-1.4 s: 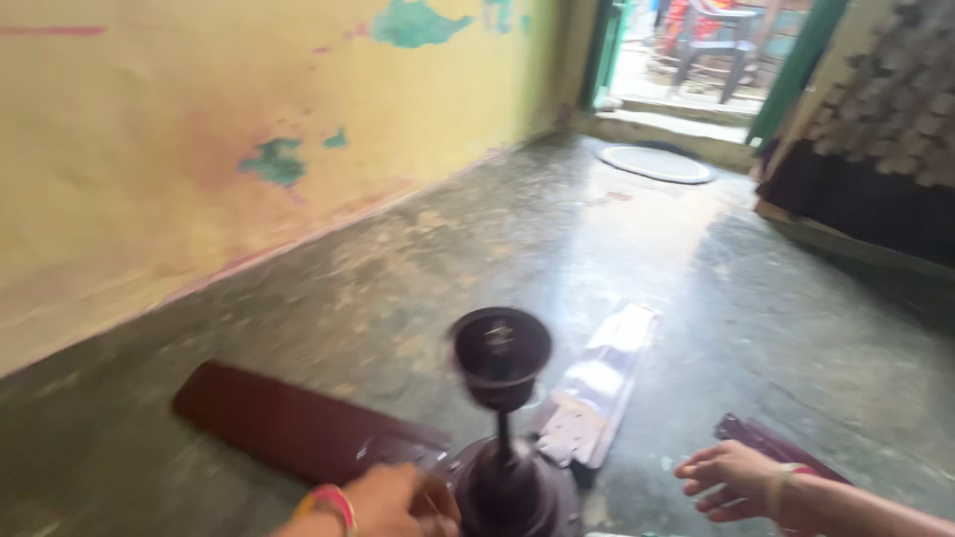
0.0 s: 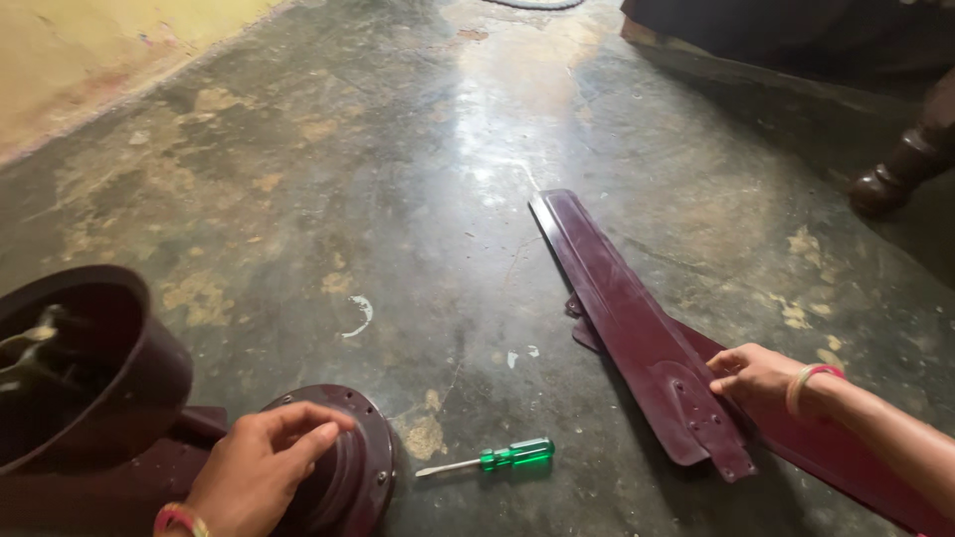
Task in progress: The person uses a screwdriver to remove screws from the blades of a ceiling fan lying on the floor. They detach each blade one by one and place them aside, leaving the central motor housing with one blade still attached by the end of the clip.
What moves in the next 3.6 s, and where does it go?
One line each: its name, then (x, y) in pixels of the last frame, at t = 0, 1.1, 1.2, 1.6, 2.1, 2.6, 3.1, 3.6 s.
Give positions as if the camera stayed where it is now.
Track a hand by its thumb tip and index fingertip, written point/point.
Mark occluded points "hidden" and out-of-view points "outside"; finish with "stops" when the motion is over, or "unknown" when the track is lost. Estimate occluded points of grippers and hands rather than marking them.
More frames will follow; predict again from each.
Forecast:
maroon ceiling fan motor with downrod and attached blade: (276, 462) (294, 449) (294, 449) (216, 504) (184, 528) outside (147, 529) (148, 527)
maroon fan blade: (633, 325) (594, 355) stops
green-handled screwdriver: (495, 458) (495, 458) (495, 458) (495, 458) (459, 479) (417, 503) (309, 493) (297, 472)
left hand: (340, 426)/(347, 426) (264, 416)/(261, 412) (259, 418)/(255, 410) (229, 437)/(221, 404) (169, 434)/(159, 435) (143, 479)/(130, 462) (174, 529)/(131, 473) (177, 527)/(138, 466)
right hand: (715, 389)/(709, 376) (395, 423)/(409, 410) (402, 444)/(422, 427) (440, 465)/(436, 448) (513, 455)/(503, 446) (388, 444)/(388, 454) (346, 488)/(334, 462) (327, 454)/(318, 443)

